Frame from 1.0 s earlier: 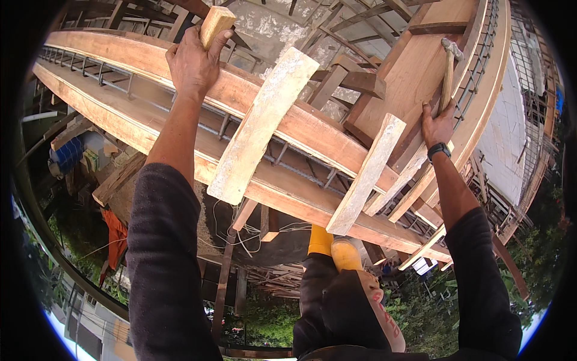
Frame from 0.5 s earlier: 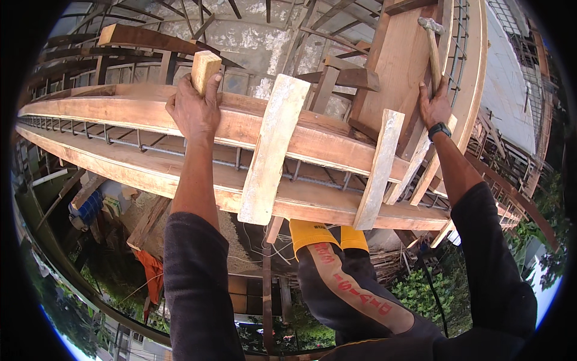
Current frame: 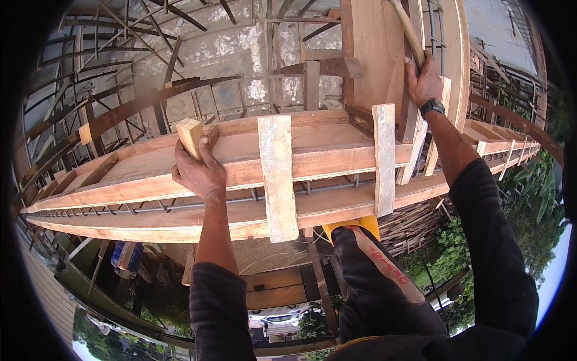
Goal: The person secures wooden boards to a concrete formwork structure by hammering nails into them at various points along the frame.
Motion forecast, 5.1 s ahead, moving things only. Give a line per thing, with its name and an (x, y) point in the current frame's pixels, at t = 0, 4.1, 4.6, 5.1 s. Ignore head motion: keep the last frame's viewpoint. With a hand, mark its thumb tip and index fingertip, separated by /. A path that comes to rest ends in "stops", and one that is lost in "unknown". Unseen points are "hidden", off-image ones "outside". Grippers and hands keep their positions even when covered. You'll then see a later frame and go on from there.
small wooden block: (190, 136) (187, 127) (191, 121) (195, 112)
left hand: (202, 137)/(182, 141) (210, 131)/(186, 121) (213, 130)/(193, 119) (211, 119)/(192, 105)

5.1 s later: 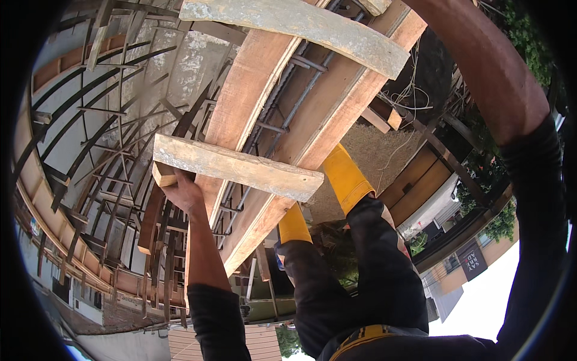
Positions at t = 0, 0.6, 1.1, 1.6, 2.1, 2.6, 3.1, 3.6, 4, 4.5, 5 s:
wooden-handled hammer: hidden (390, 168) (358, 169) (365, 177) (364, 144) (283, 128) (265, 129) (360, 126) (343, 156) (346, 158) (344, 209)
small wooden block: (163, 174) (151, 178) (191, 202) (277, 133) (270, 127) (276, 117) (279, 113) (282, 120) (278, 129) stops
left hand: (172, 167)/(160, 171) (161, 164)/(152, 170) (180, 219)/(169, 188) (268, 125)/(249, 120) (288, 114)/(270, 114) (297, 109)/(281, 115) (294, 106)/(281, 111) (286, 114)/(286, 113) (261, 126)/(269, 113) (260, 132)/(268, 119) (178, 173)/(183, 178)

